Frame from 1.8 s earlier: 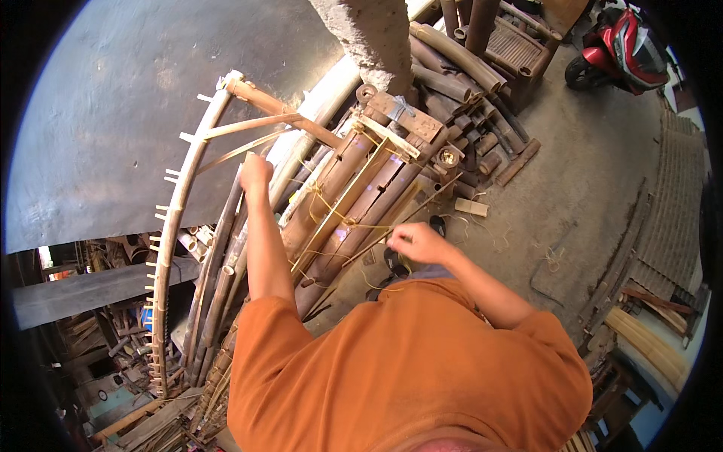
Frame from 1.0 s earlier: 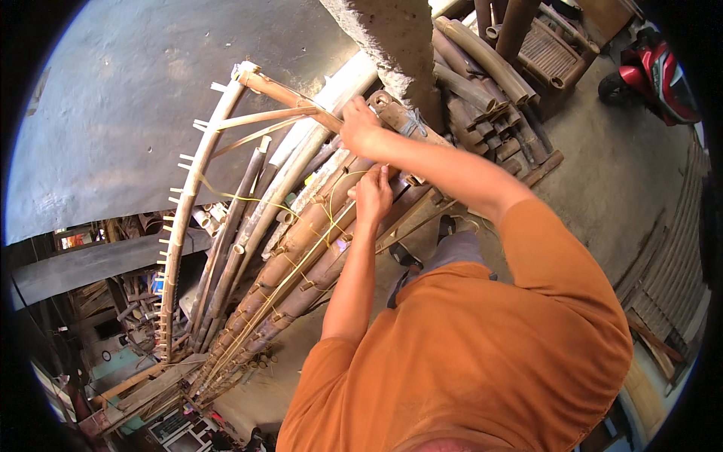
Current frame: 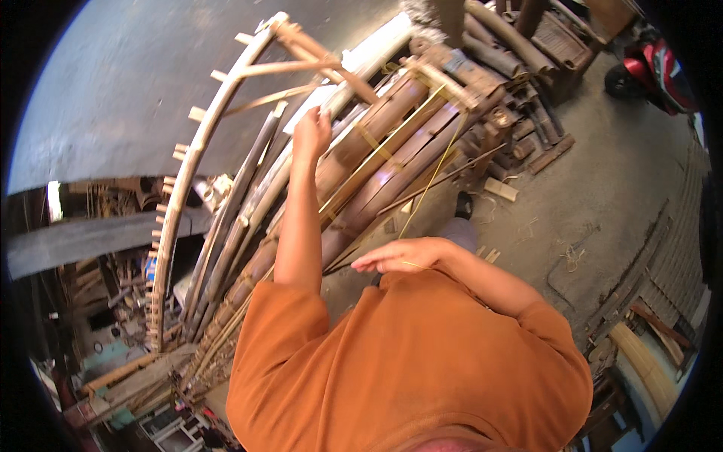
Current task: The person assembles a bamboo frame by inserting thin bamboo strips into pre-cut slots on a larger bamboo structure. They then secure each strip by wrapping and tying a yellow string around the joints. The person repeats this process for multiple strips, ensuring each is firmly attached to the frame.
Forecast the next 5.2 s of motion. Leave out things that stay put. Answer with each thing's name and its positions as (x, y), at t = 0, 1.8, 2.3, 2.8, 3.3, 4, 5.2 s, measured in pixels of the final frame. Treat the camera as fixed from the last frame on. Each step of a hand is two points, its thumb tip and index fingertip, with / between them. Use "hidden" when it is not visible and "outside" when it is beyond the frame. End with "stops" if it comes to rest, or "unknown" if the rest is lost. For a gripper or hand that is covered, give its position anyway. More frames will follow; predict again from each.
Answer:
yellow string: (441, 96) (397, 139) (397, 139) (397, 139) hidden hidden hidden
yellow string: hidden hidden hidden hidden hidden (230, 328) (231, 313)
left hand: (326, 113)/(318, 110) (286, 253)/(283, 242) (285, 251)/(288, 244) (242, 207)/(255, 206) (246, 276)/(249, 276) (261, 283)/(267, 279) (245, 308)/(246, 299)
right hand: (378, 265)/(365, 265) (317, 298)/(314, 299) (256, 235)/(273, 227) (319, 305)/(333, 304) (282, 319)/(279, 319) (259, 335)/(272, 332) (211, 296)/(226, 285)

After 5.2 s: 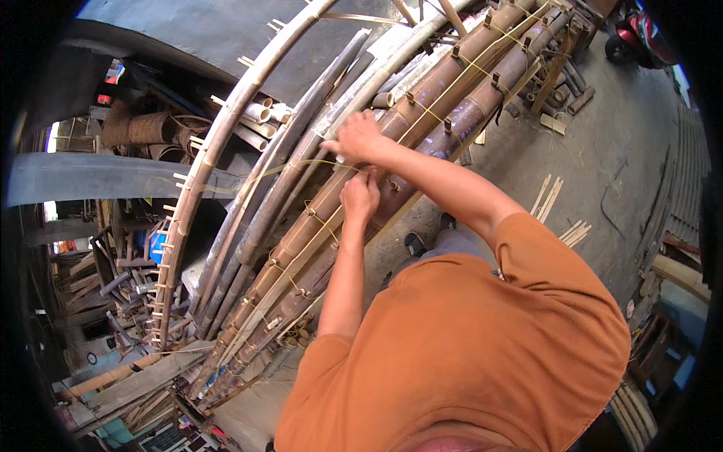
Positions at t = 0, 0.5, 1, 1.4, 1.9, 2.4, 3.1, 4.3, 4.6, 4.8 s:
yellow string: (359, 167) (379, 175) (374, 169) (374, 169) (374, 169) (374, 169) (374, 169) hidden hidden hidden
yellow string: (323, 225) (323, 225) (323, 225) (310, 225) (330, 239) (329, 234) (321, 233) stops
yellow string: hidden hidden hidden (287, 283) (287, 283) (275, 285) (259, 288) (292, 276) stops
left hand: (373, 173)/(369, 166) (352, 143)/(359, 146) (298, 184)/(295, 177) (329, 224)/(324, 220) (324, 227)/(327, 227) (294, 191)/(297, 190) (289, 277)/(289, 270) (274, 226)/(281, 224) (206, 237)/(209, 234) (212, 275)/(209, 269)
right hand: (325, 144)/(347, 137) (394, 232)/(405, 234) (370, 283)/(366, 281) (262, 264)/(284, 265) (350, 285)/(364, 281) (339, 323)/(330, 310) (251, 315)/(263, 310) (327, 320)/(334, 325) (439, 318)/(435, 311) (347, 325)/(339, 322)

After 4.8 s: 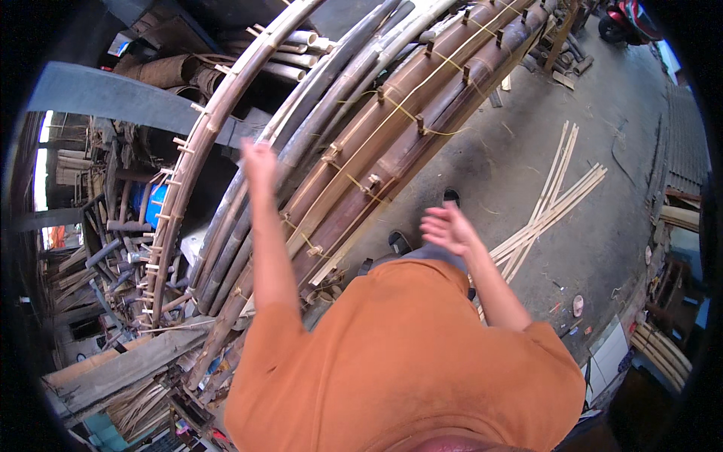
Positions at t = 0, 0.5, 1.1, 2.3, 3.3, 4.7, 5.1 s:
yellow string: (352, 180) (331, 171) (351, 179) (301, 234) stops
yellow string: hidden hidden hidden (273, 231) (276, 270) (285, 265) (280, 265)
left hand: (263, 142)/(256, 142) (344, 180)/(338, 173) (318, 142)/(323, 141) (301, 233)/(306, 228) (210, 228)/(213, 231) (246, 222)/(248, 222) (260, 302)/(257, 294)
right hand: (448, 202)/(429, 211) (269, 228)/(289, 229) (368, 239)/(388, 238) (255, 245)/(271, 249) (319, 313)/(322, 306) (364, 304)/(370, 302) (281, 306)/(277, 310)

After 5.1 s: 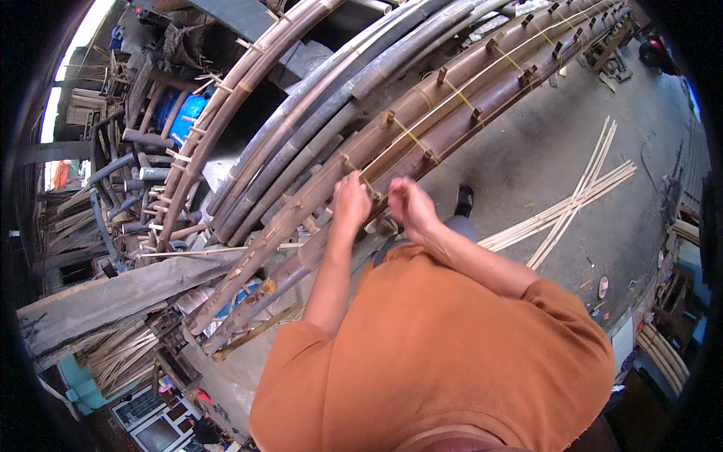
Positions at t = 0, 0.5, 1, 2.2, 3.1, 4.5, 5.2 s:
long thin bamboo strip: (582, 190) (582, 190) (582, 190) (587, 204) (660, 182) (593, 11) hidden
yellow string: (364, 181) (325, 174) (370, 177) hidden hidden hidden hidden
left hand: (363, 183)/(358, 173) (352, 168)/(355, 166) (320, 111)/(329, 113) (531, 193)/(529, 178) (554, 176)/(539, 174) (548, 4)/(538, 8) unknown
right hand: (400, 184)/(393, 189) (317, 150)/(335, 154) (378, 228)/(393, 229) (549, 217)/(546, 219) (623, 210)/(623, 212) (620, 35)/(620, 35) (640, 112)/(638, 114)

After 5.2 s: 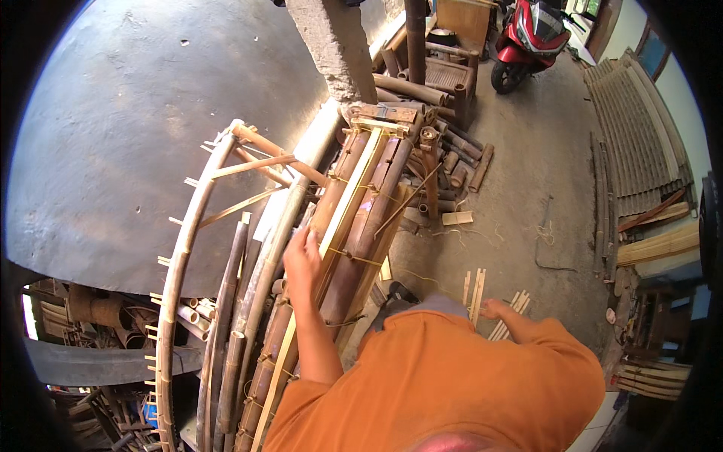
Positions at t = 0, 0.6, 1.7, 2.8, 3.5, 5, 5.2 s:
long thin bamboo strip: (307, 277) (320, 246) stops
left hand: (312, 233)/(307, 229) (351, 199)/(348, 200) (304, 163)/(308, 166) (377, 149)/(375, 150) (313, 153)/(305, 158) (285, 220)/(293, 220) (286, 228)/(288, 232)
right hand: (479, 313)/(484, 302) (386, 211)/(382, 217) (396, 221)/(414, 216) (391, 123)/(396, 134) (400, 206)/(404, 206) (368, 295)/(381, 291) (373, 291)/(388, 287)

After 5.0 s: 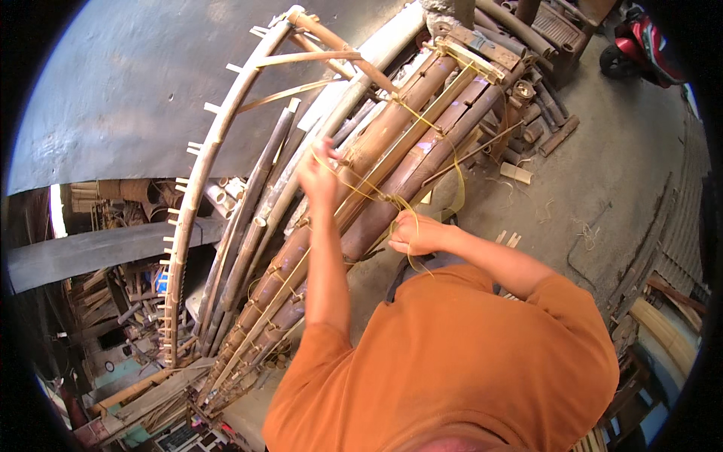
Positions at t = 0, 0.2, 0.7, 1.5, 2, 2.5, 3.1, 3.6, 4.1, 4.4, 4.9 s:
yellow string: hidden hidden (329, 234) (326, 251) (327, 235) stops
yellow string: hidden hidden hidden (288, 290) (288, 290) (286, 284) (293, 287) (296, 273) stops
yellow string: hidden hidden hidden hidden hidden (263, 319) (263, 319) (263, 319) (260, 317) (265, 325) (276, 306)
left hand: (322, 143)/(332, 142) (326, 141)/(328, 144) (293, 236)/(293, 229) (316, 235)/(321, 232) (254, 204)/(258, 201) (300, 274)/(293, 269) (276, 272)/(283, 267) (252, 274)/(256, 272) (264, 307)/(266, 299) (268, 309)/(273, 304) (250, 262)/(254, 257)
right hand: (394, 244)/(408, 243) (400, 245)/(416, 244) (369, 260)/(357, 271) (351, 293)/(368, 289) (390, 291)/(396, 283) (248, 301)/(254, 299) (308, 325)/(325, 325) (290, 366)/(287, 361) (232, 309)/(248, 297) (265, 352)/(280, 352) (299, 342)/(306, 342)

